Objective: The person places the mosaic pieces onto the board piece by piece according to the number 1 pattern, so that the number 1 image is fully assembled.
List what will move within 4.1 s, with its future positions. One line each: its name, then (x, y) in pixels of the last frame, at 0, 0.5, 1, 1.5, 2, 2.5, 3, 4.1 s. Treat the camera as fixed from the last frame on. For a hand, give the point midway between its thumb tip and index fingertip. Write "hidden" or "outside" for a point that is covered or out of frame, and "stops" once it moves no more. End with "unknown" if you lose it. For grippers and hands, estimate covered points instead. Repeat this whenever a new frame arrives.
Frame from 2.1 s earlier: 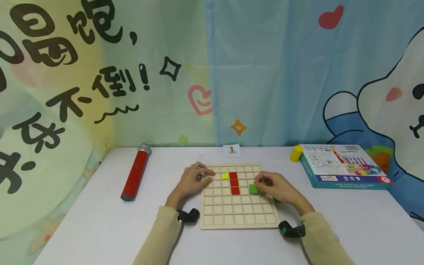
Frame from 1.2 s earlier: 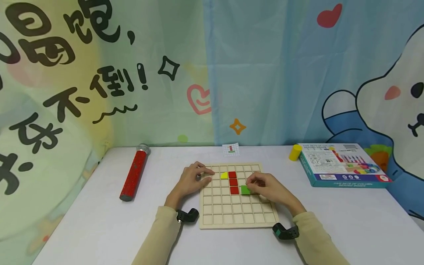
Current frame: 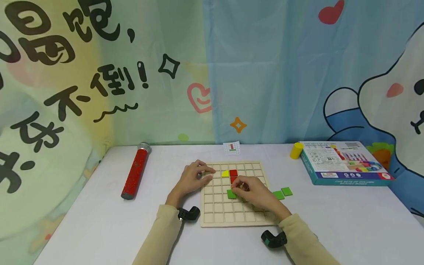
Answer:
green square mosaic tile: (278, 195) (278, 195) (278, 195) (278, 195) (278, 195) (278, 191) (278, 188) (268, 184)
right hand: (237, 188) (234, 191) (240, 189) (274, 185) (281, 190) (281, 189) (281, 185) (274, 178)

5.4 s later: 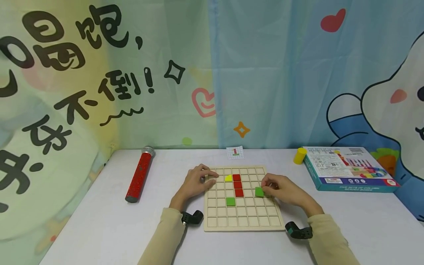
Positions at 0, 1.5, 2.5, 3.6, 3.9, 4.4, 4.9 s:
green square mosaic tile: (260, 192) (248, 194) (241, 200) stops
right hand: (266, 187) (254, 189) (247, 194) (277, 187) (286, 189) (290, 196) (290, 195)

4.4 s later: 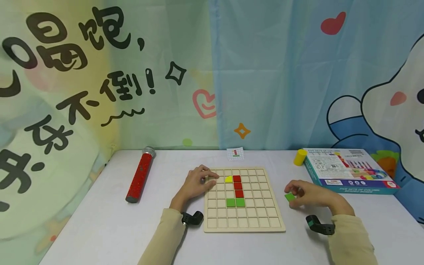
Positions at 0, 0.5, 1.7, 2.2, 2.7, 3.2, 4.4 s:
green square mosaic tile: (290, 197) (288, 197) (276, 194) (267, 193) (263, 193) (256, 195) (251, 199)
right hand: (290, 197) (290, 197) (279, 192) (271, 193) (265, 194) (259, 196) (255, 199)

